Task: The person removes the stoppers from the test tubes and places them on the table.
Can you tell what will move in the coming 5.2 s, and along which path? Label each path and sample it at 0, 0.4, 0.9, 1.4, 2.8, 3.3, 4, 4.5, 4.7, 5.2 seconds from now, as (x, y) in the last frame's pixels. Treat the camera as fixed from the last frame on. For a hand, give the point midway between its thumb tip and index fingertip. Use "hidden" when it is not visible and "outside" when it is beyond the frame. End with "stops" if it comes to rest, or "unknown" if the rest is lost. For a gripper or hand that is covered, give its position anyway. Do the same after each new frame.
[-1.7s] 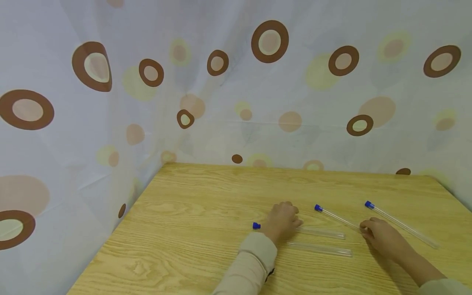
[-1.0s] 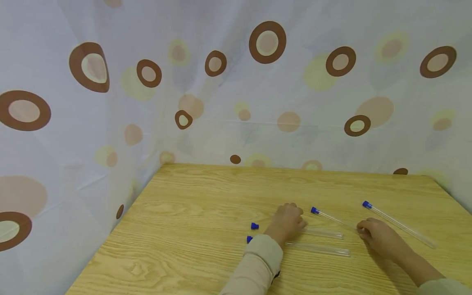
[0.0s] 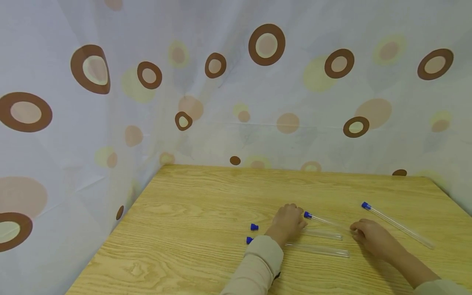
clear test tube with blue stopper: (331, 223) (328, 224) (325, 223) (323, 222) (319, 220) (317, 219) (315, 218) (312, 218) (310, 217) (307, 216)
left hand: (307, 215) (305, 217) (304, 216) (303, 214) (299, 215) (296, 214) (293, 214) (290, 213) (288, 212) (285, 210)
right hand: (351, 231) (349, 231) (347, 230) (346, 227) (345, 223) (344, 224) (342, 224) (338, 223) (337, 222) (332, 219)

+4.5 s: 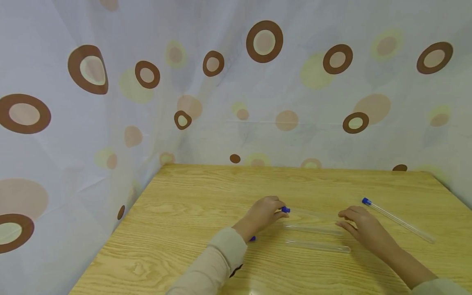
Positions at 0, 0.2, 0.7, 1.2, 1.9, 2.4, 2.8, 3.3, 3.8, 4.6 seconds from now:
clear test tube with blue stopper: (312, 215) (310, 214) (307, 213) (304, 212) stops
left hand: (290, 210) (288, 209) (285, 207) (282, 207) (279, 209) (279, 208) (278, 208) (278, 211) (278, 213) (279, 209)
right hand: (338, 219) (337, 218) (332, 215) (330, 215) (327, 218) (327, 216) (327, 215) stops

